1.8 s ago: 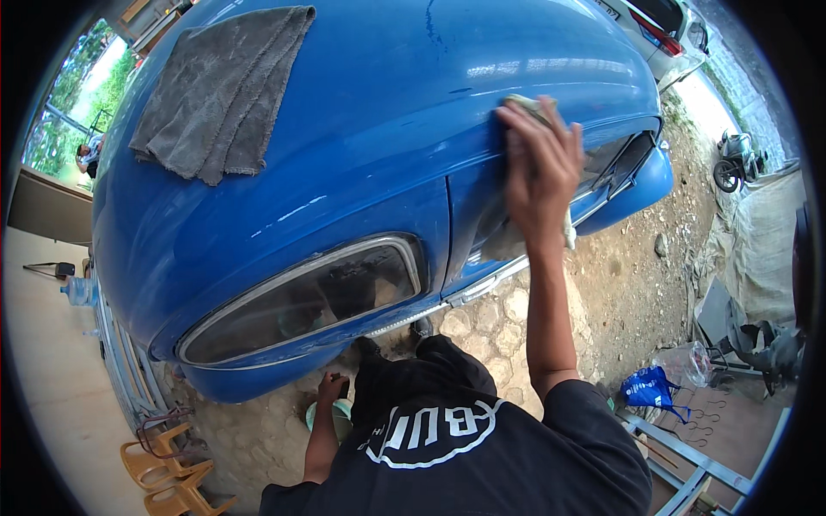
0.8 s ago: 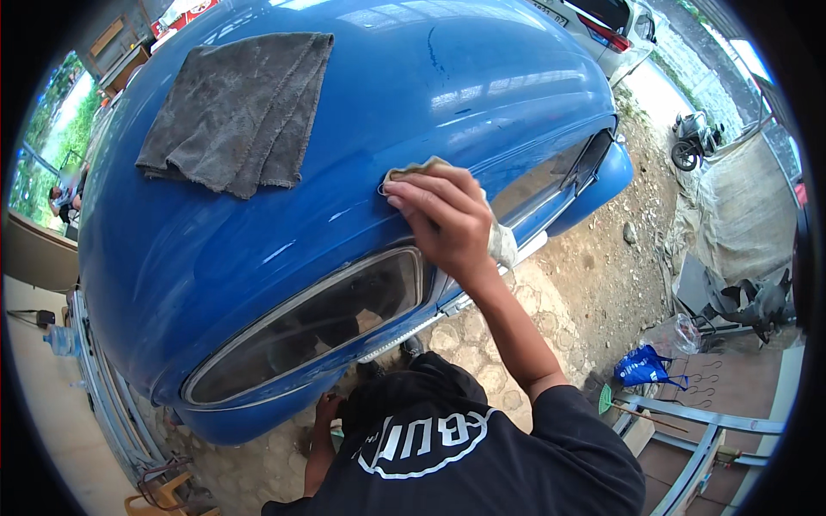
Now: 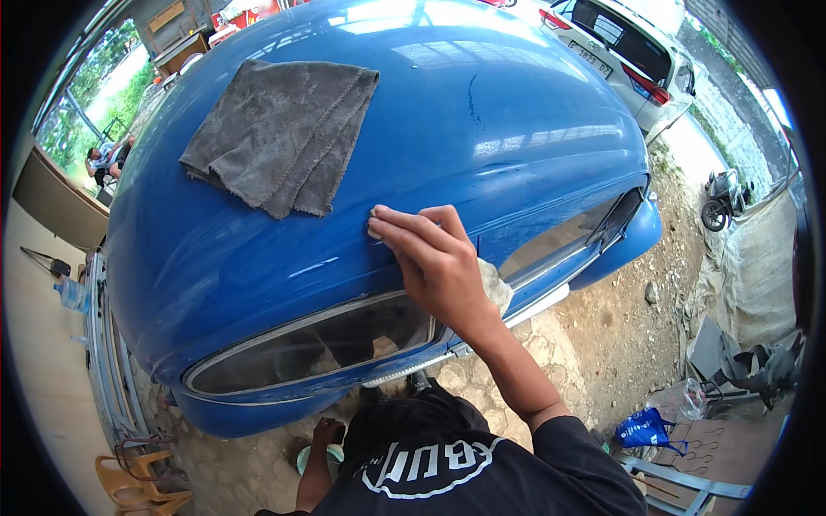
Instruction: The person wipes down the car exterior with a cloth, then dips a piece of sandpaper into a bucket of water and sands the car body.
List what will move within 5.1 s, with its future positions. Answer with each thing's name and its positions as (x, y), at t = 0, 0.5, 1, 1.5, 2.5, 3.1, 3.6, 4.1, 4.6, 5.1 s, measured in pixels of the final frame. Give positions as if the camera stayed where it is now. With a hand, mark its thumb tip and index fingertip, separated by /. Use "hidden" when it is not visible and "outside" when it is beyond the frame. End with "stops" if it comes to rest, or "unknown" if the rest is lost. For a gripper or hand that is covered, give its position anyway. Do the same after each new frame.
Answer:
beige wiping cloth: (488, 281) (471, 321) (458, 309) (384, 407) (376, 423) (330, 357) (280, 115) (290, 172) (306, 190) (306, 190)
dark piece of sandpaper: (339, 435) (352, 447) (377, 479) (361, 508) (333, 515) (181, 470) (166, 399) (163, 323) (256, 405) (356, 397)
left hand: (343, 423)/(332, 420) (352, 437)/(340, 436) (371, 470)/(363, 474) (367, 504)/(357, 502) (338, 510)/(328, 505) (188, 456)/(179, 450) (73, 155)/(70, 142) (177, 320)/(164, 294) (218, 408)/(243, 369) (291, 437)/(295, 434)
right hand: (408, 236)/(388, 215) (402, 245)/(373, 226) (431, 324)/(412, 320) (360, 473)/(344, 473) (325, 515)/(323, 499) (293, 393)/(292, 374) (143, 31)/outside (193, 245)/(187, 188) (269, 406)/(267, 384) (356, 398)/(359, 387)

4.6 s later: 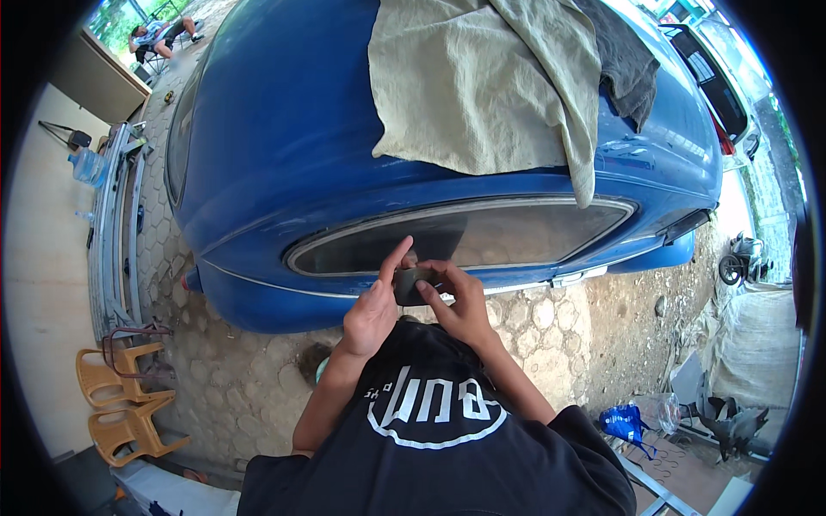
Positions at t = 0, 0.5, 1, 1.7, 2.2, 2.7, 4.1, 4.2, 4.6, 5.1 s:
dark piece of sandpaper: (413, 285) (467, 302) (478, 337) hidden hidden (383, 374) (487, 278) (491, 276) (509, 271) (527, 269)
left hand: (379, 282)/(408, 239) (358, 338)/(360, 336) (353, 403)/(355, 399) (364, 454)/(366, 451) (362, 463)/(364, 459) (330, 407)/(333, 402) (423, 275)/(441, 265) stops
right hand: (419, 290)/(422, 264) (470, 302)/(469, 292) (471, 336)/(474, 329) (364, 394)/(362, 391) (357, 380)/(359, 380) (387, 375)/(391, 371) (472, 277)/(495, 276) (477, 273)/(501, 274) (474, 270)/(500, 270) (512, 268)/(531, 273)

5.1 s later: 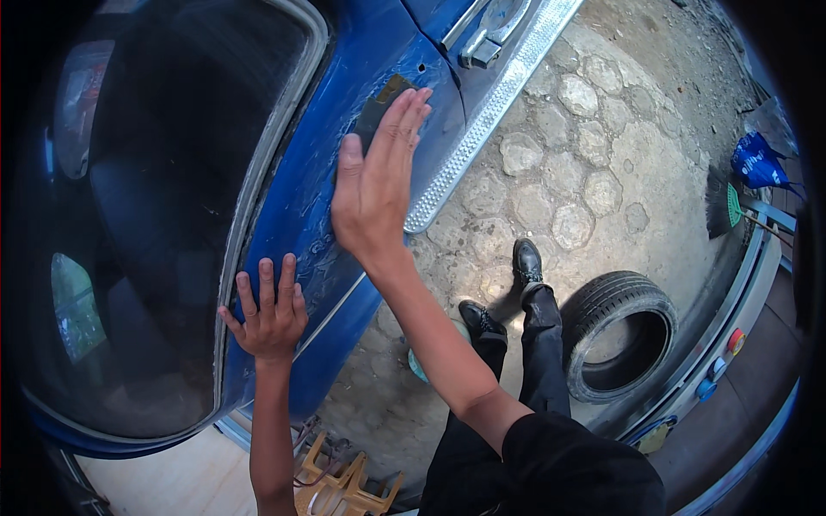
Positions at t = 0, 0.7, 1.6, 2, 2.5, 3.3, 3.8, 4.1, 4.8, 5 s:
dark piece of sandpaper: (385, 110) (409, 87) (406, 84) (376, 144) (414, 91) (351, 188) (384, 114) (384, 136) hidden hidden
left hand: (290, 286)/(286, 255) (291, 293)/(286, 261) (295, 281)/(297, 248) (300, 282)/(303, 248) unknown
right hand: (349, 150)/(409, 102) (351, 146)/(415, 101) (372, 119)/(421, 78) (357, 167)/(392, 114) (358, 145)/(394, 94) (334, 201)/(354, 144) (343, 153)/(376, 98) (366, 145)/(409, 106) (436, 91)/(458, 99) (427, 93)/(448, 101)

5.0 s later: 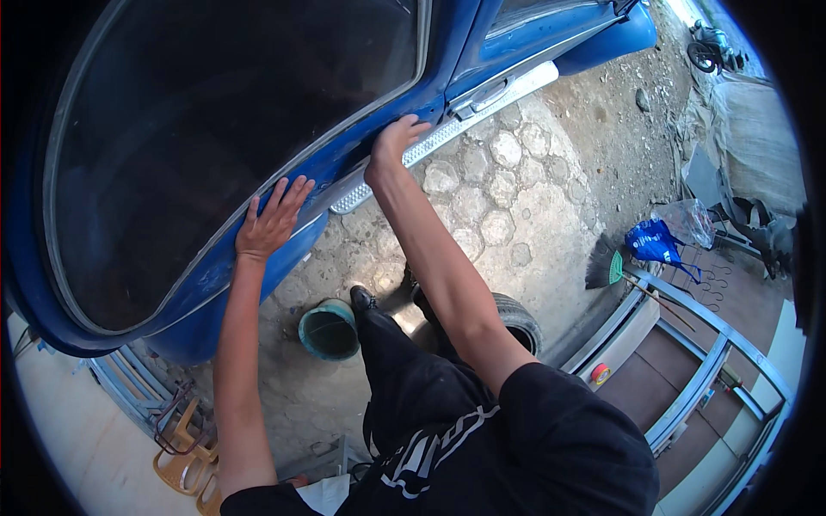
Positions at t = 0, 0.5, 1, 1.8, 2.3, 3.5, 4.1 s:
right hand: (422, 119)/(427, 127) (426, 119)/(431, 129) (441, 120)/(440, 129) (402, 127)/(376, 120) (413, 126)/(380, 118) (430, 118)/(394, 116) (405, 118)/(437, 121)

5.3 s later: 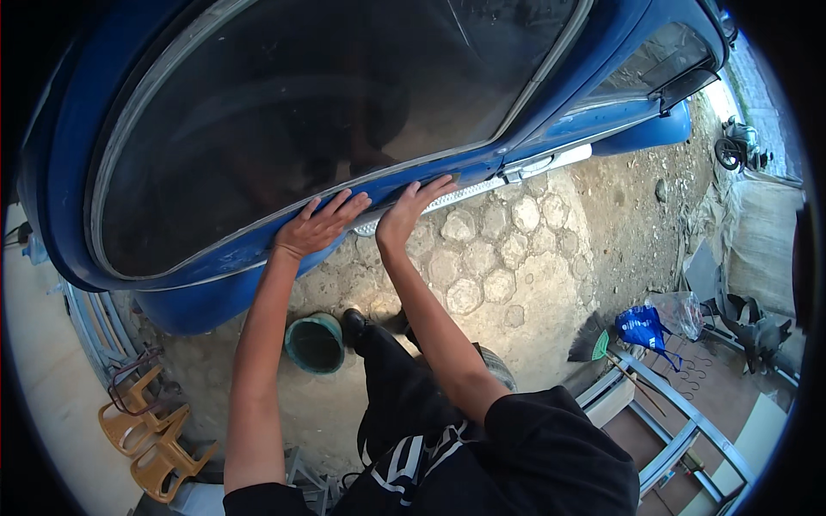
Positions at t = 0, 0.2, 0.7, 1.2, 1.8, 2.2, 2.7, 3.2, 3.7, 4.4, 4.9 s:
dark piece of sandpaper: (432, 184) hidden hidden hidden (449, 182) (447, 174) (450, 176) (444, 179) (433, 182) (426, 188) (425, 192)

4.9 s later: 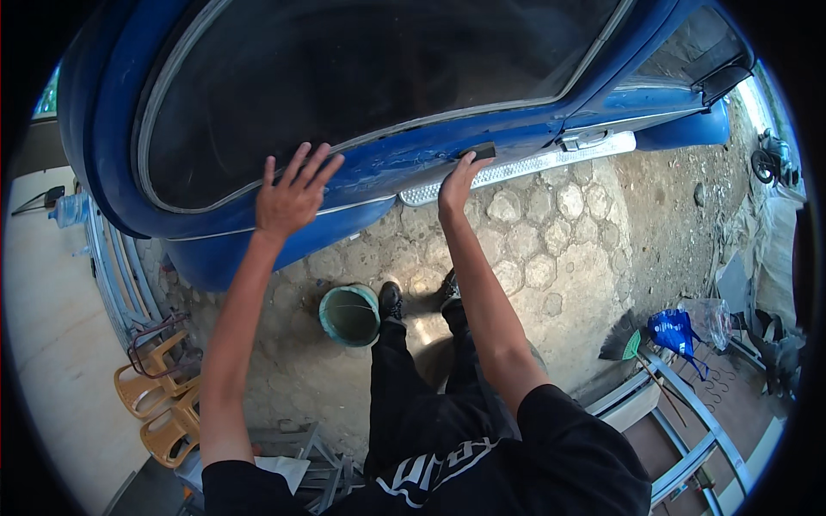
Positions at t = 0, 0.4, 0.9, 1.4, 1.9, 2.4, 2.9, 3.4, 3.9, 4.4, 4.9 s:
dark piece of sandpaper: (476, 154) (426, 161) (380, 171) (438, 152) (392, 167) (390, 166) (398, 162) (368, 174) (395, 167) (386, 171) (394, 170)
left hand: (321, 182)/(348, 157) (314, 171)/(340, 152) (309, 169)/(341, 153) (308, 168)/(340, 151) (308, 169)/(337, 152) stops
right hand: (464, 150)/(484, 154) (408, 163)/(437, 166) (371, 164)/(408, 171) (409, 155)/(436, 170) (372, 173)/(408, 175) (356, 180)/(398, 170) (364, 170)/(409, 163) (333, 185)/(374, 166) (358, 171)/(403, 160) (351, 178)/(391, 164) (358, 174)/(400, 166)

